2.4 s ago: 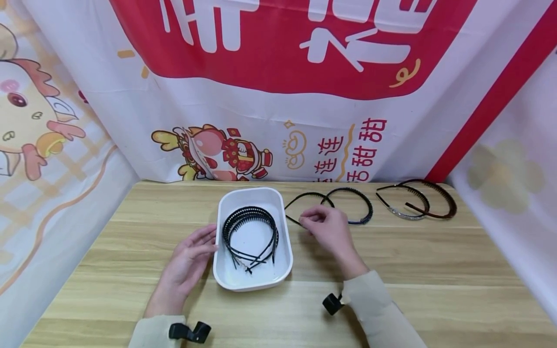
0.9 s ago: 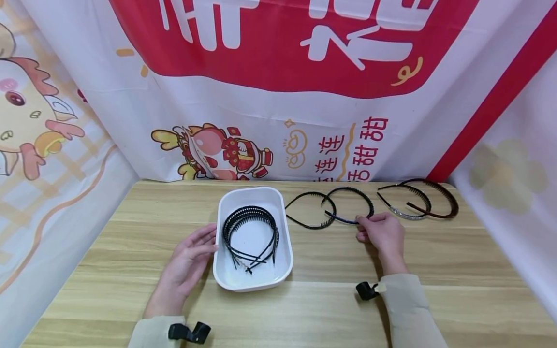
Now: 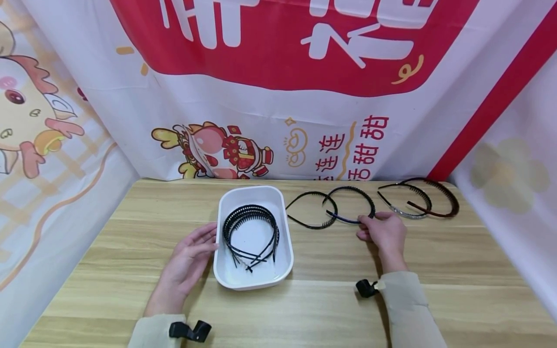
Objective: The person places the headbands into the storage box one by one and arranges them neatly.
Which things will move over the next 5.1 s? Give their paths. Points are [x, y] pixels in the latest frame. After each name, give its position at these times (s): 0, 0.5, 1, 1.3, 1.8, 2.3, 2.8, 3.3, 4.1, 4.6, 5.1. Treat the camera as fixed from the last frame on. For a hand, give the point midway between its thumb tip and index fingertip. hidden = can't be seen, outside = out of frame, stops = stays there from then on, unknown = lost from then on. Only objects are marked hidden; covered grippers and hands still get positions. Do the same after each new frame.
dark blue headband: [351, 205] [352, 205] [354, 202] [351, 198] [341, 195] [326, 195] [315, 200] [293, 203] [262, 209] [255, 214] [251, 222]
right hand: [363, 214] [365, 214] [371, 210] [368, 207] [358, 204] [345, 203] [334, 204] [312, 203] [282, 212] [277, 213] [268, 215]

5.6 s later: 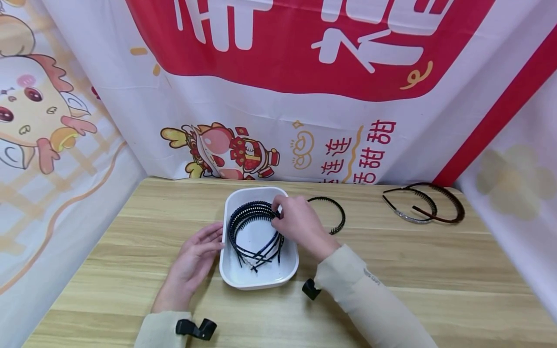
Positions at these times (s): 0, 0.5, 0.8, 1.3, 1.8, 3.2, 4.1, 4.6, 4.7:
right hand: [270, 215] [270, 215] [270, 215] [270, 216] [270, 216] [317, 221] [330, 227] [334, 223] [334, 222]

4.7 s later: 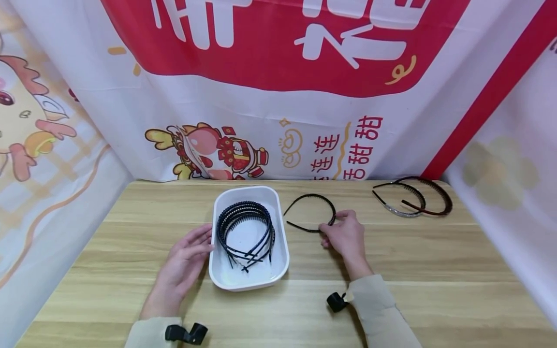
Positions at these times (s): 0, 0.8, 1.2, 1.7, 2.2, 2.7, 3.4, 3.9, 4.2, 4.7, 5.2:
black toothed headband: [311, 213] [311, 213] [310, 214] [312, 216] [313, 214] [314, 212] [302, 207] [273, 209] [264, 214] [254, 218] [248, 220]
right hand: [325, 219] [327, 220] [327, 220] [328, 220] [328, 219] [329, 217] [317, 204] [287, 198] [276, 200] [264, 202] [257, 203]

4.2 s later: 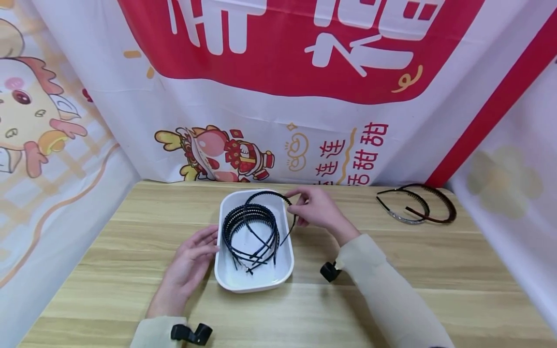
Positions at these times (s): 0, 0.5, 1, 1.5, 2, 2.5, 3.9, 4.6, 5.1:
black toothed headband: [270, 217] [260, 221] [254, 222] [251, 225] [250, 227] [249, 228] [249, 228] hidden hidden
right hand: [282, 203] [270, 205] [263, 205] [258, 206] [257, 207] [259, 207] [333, 211] [380, 214] [407, 220]

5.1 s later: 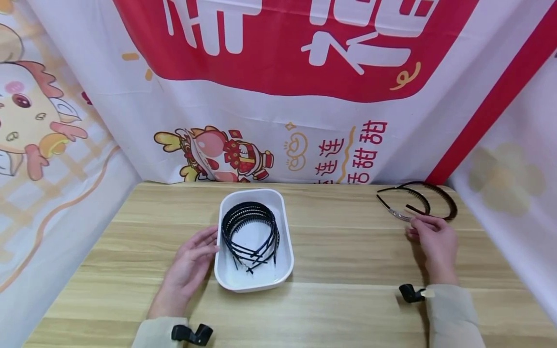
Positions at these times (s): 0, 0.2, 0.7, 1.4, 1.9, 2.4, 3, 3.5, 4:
reddish-brown toothed headband: [429, 201] [429, 201] [429, 201] [429, 202] [430, 204] [422, 206] [400, 209] [376, 212] [356, 211]
black headband with silver rhinestones: [404, 204] [404, 204] [404, 204] [404, 204] [406, 208] [404, 209] [394, 212] [371, 218] [361, 220]
right hand: [408, 218] [419, 220] [431, 217] [436, 219] [440, 218] [432, 221] [413, 224] [393, 225] [375, 221]

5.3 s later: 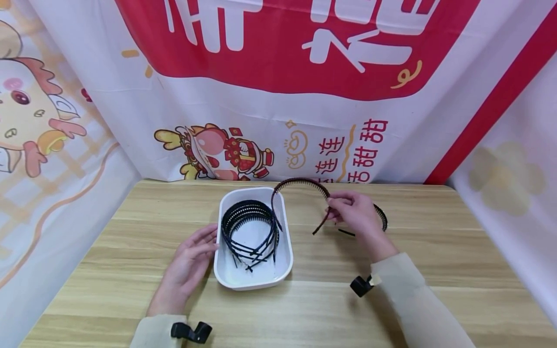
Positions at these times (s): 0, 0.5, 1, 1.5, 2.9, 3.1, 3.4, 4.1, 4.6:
reddish-brown toothed headband: [302, 203] [279, 206] [262, 216] [252, 220] stops
right hand: [324, 198] [300, 200] [282, 204] [271, 206] stops

